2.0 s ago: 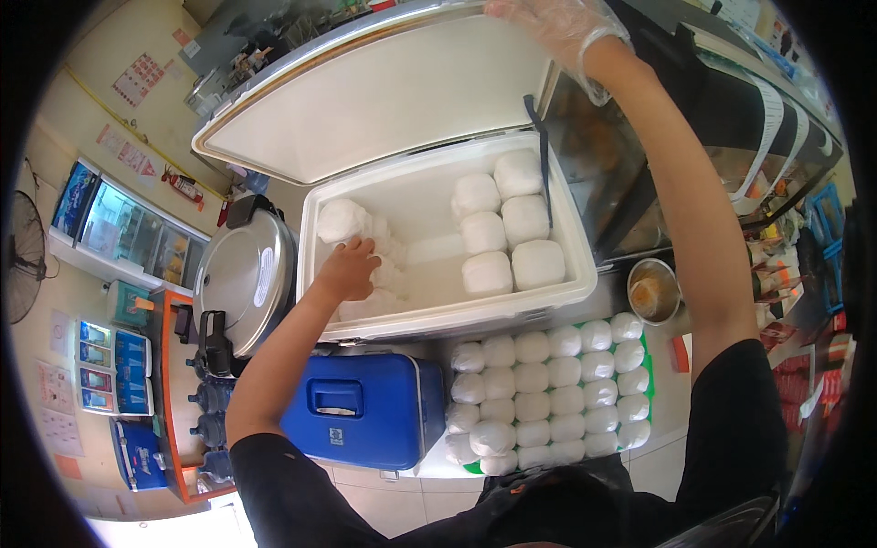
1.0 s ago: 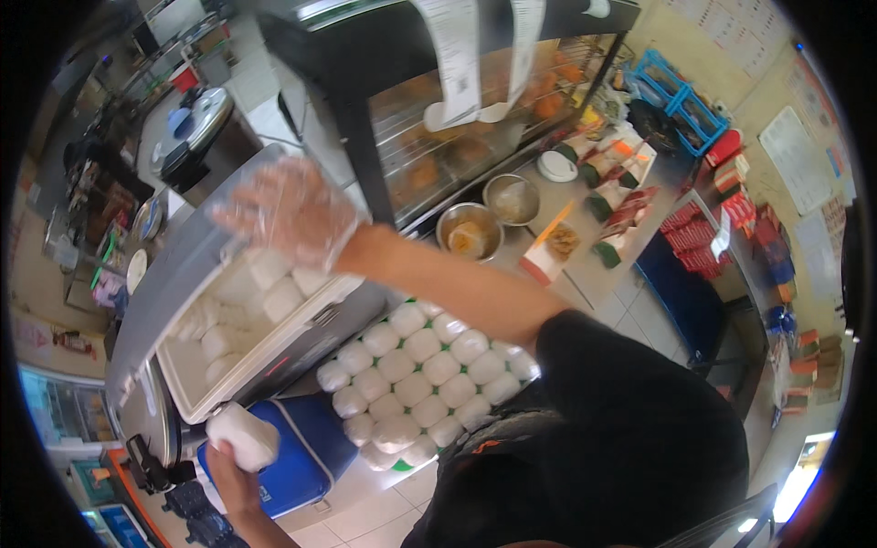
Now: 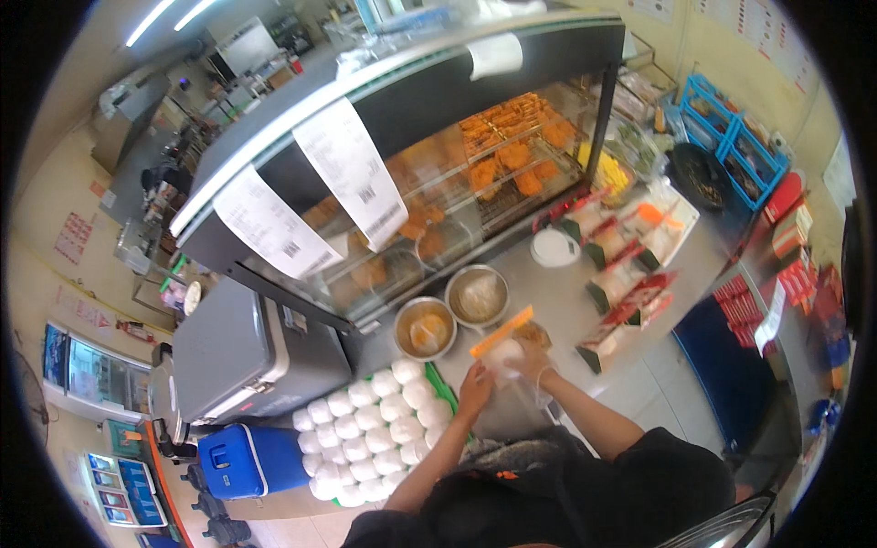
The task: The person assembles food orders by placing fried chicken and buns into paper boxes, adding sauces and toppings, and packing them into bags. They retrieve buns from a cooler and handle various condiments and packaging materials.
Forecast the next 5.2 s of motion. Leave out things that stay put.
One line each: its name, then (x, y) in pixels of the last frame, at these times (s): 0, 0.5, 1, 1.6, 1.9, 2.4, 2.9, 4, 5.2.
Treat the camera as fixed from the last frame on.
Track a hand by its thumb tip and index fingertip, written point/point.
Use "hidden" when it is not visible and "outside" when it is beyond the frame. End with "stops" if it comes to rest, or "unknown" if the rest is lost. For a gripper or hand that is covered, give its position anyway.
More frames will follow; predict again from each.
small metal scoop cup: hidden hidden hidden (592, 168) (592, 168) (585, 169) (583, 171) (610, 157) (608, 161)
left hand: (494, 370)/(482, 363) (492, 368)/(476, 363) (488, 374)/(471, 366) (476, 392)/(464, 395) (502, 420)/(483, 417) (511, 401)/(484, 408) (506, 408)/(469, 421) (515, 404)/(476, 424) (514, 406)/(476, 425)
right hand: (502, 361)/(510, 346) (501, 368)/(506, 362) (508, 373)/(509, 362) (615, 185)/(614, 187) (587, 179)/(587, 174) (581, 175)/(579, 178) (578, 181)/(578, 176) (614, 172)/(602, 160) (614, 172)/(609, 168)

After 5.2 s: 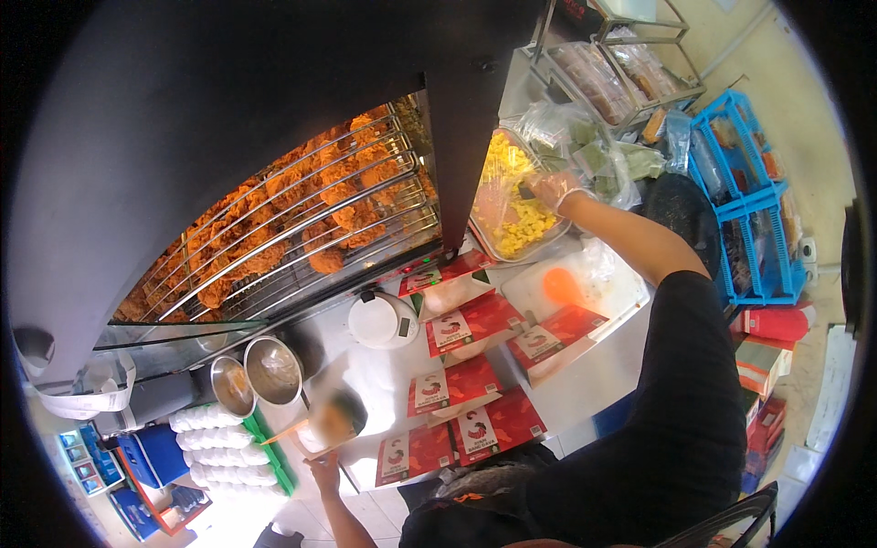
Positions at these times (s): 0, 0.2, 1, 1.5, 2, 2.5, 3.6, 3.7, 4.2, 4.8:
small metal scoop cup: (528, 189) (529, 193) (537, 216) (537, 226) (540, 234) (549, 229) (539, 255) (544, 249) (431, 353) (308, 451)
left hand: (334, 454)/(302, 458) (335, 451)/(303, 456) (333, 451)/(301, 457) (334, 449)/(301, 457) (333, 450)/(302, 455) (335, 450)/(302, 455) (334, 449)/(304, 449) (334, 451)/(307, 451) (319, 443)/(281, 421) (320, 428)/(294, 406)
right hand: (542, 196)/(538, 186) (541, 199)/(540, 187) (558, 237)/(545, 213) (549, 256)/(534, 222) (554, 251)/(528, 222) (550, 249)/(529, 218) (532, 265)/(534, 233) (532, 247)/(538, 229) (484, 312)/(494, 291) (329, 442)/(336, 413)

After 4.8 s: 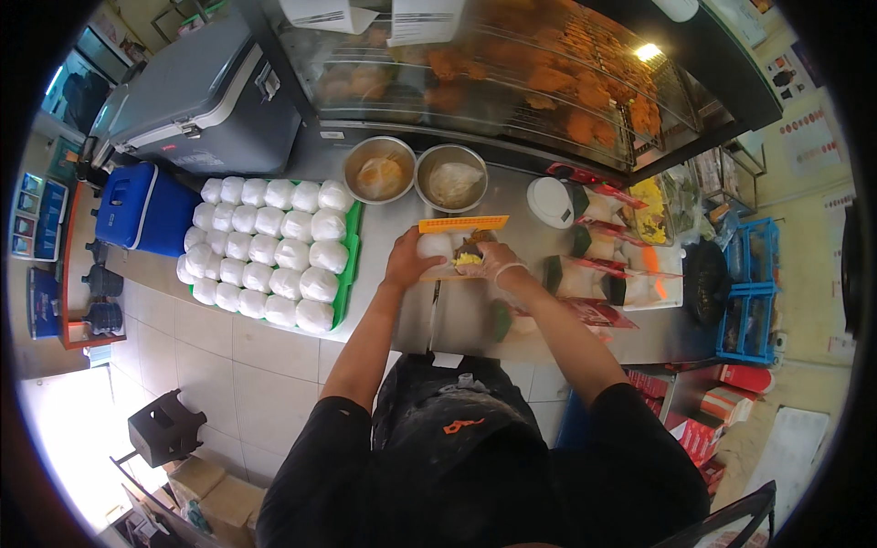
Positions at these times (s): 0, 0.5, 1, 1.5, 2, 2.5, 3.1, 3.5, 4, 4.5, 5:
small metal scoop cup: (469, 255) (435, 263) (435, 267) (436, 264) (427, 266) (425, 277) (433, 259) (430, 272) (430, 267) (530, 250) (704, 238)
left hand: (443, 259)/(426, 227) (435, 277)/(429, 253) (435, 278)/(433, 257) (435, 277)/(433, 256) (435, 276)/(432, 255) (434, 276)/(433, 257) (430, 273)/(428, 254) (433, 276)/(430, 256) (425, 273)/(420, 255) (411, 279)/(403, 265) (375, 320)/(367, 314)
right hand: (460, 271)/(474, 250) (457, 280)/(465, 253) (475, 282)/(475, 248) (471, 279)/(486, 248) (477, 276)/(481, 250) (476, 280)/(472, 257) (476, 262)/(471, 249) (471, 262)/(467, 258) (463, 266)/(455, 259) (512, 268)/(511, 247) (661, 243)/(664, 231)

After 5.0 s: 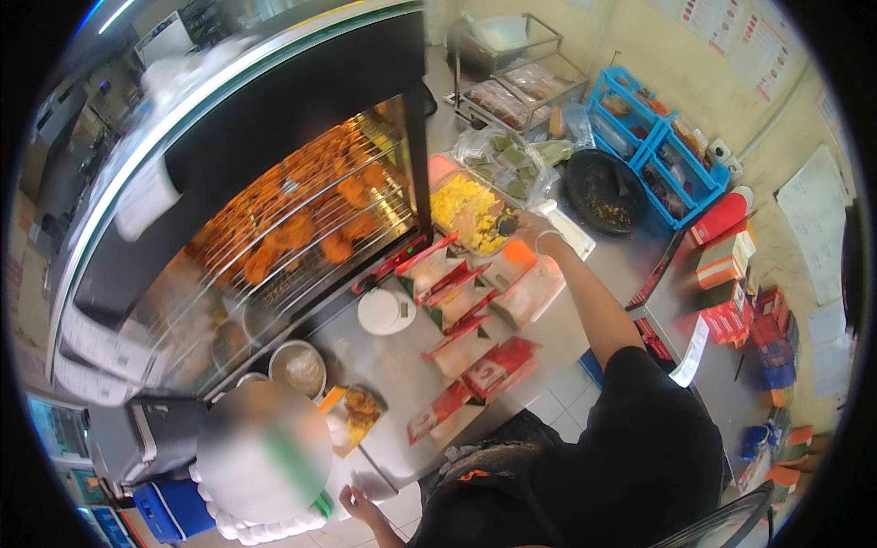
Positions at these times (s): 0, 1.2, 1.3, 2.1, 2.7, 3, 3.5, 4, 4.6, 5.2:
small metal scoop cup: (507, 225) (465, 206) (466, 204) (402, 344) (360, 420) (356, 417) (476, 218) (475, 192) stops
green leaf-wrapped packet: hidden hidden hidden hidden hidden hidden hidden hidden (484, 155) (514, 231)
left hand: (354, 492)/(347, 491) (433, 495)/(427, 497) (436, 497)/(430, 498) (358, 468)/(348, 471) (373, 531)/(367, 532) (333, 511)/(324, 508) outside (559, 107)/(550, 96) (489, 165)/(481, 164) (505, 225)/(501, 223)
right hand: (507, 233)/(501, 218) (472, 207)/(471, 203) (472, 211)/(474, 200) (400, 355)/(401, 335) (380, 419)/(352, 403) (375, 418)/(352, 399) (479, 235)/(474, 217) (594, 181)/(589, 189) (690, 161)/(690, 161) (659, 210)/(658, 201)

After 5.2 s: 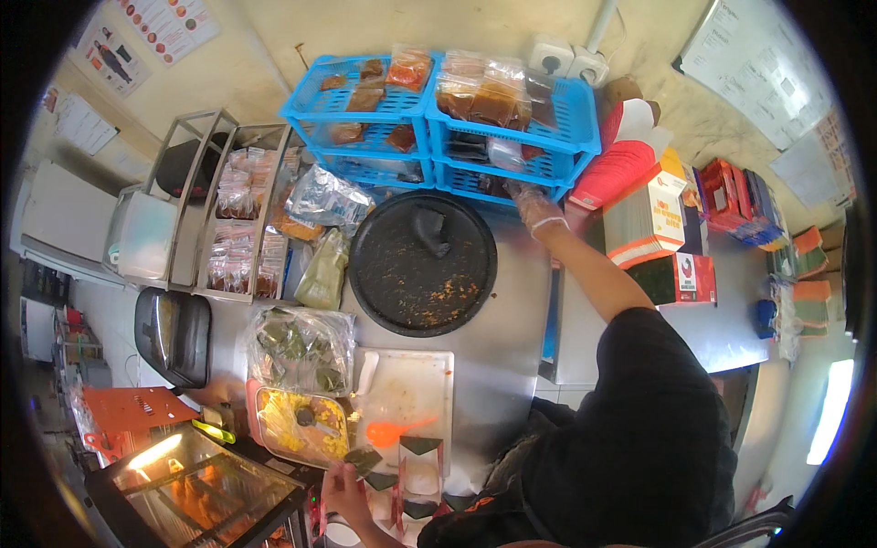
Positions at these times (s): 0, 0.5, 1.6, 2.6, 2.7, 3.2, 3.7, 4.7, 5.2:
green leaf-wrapped packet: (362, 460) (376, 524) hidden outside outside outside outside hidden hidden
dark red sauce sachet: (510, 188) (489, 265) outside outside outside stops
left hand: (349, 469)/(345, 467) (361, 526)/(362, 521) outside outside outside outside outside outside outside
right hand: (519, 200)/(510, 185) (504, 238)/(499, 236) outside outside outside outside outside outside outside

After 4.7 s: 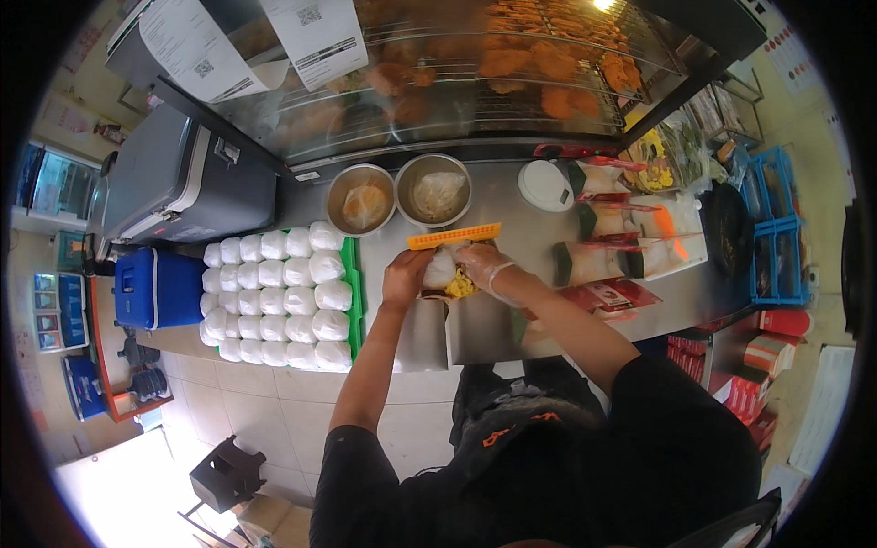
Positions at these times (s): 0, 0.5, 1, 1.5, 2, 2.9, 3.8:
white paper-wrapped bun: (437, 270) (437, 270) (436, 269) (498, 308) (700, 438) (703, 480) (703, 480)
orange paper meal box: (454, 264) (461, 264) (459, 267) (543, 307) (701, 452) (701, 489) (701, 489)
dark red sauce sachet: (433, 296) (433, 296) (433, 292) (465, 332) (673, 431) (667, 473) hidden
left hand: (432, 262)/(435, 252) (423, 259)/(420, 242) (416, 267)/(413, 258) (463, 308)/(452, 288) (695, 426)/(696, 416) (594, 440)/(587, 432) outside
right hand: (466, 262)/(462, 263) (508, 270)/(511, 265) (505, 270)/(503, 263) (564, 298)/(571, 291) (684, 460)/(681, 462) (634, 501)/(630, 497) (620, 406)/(613, 407)

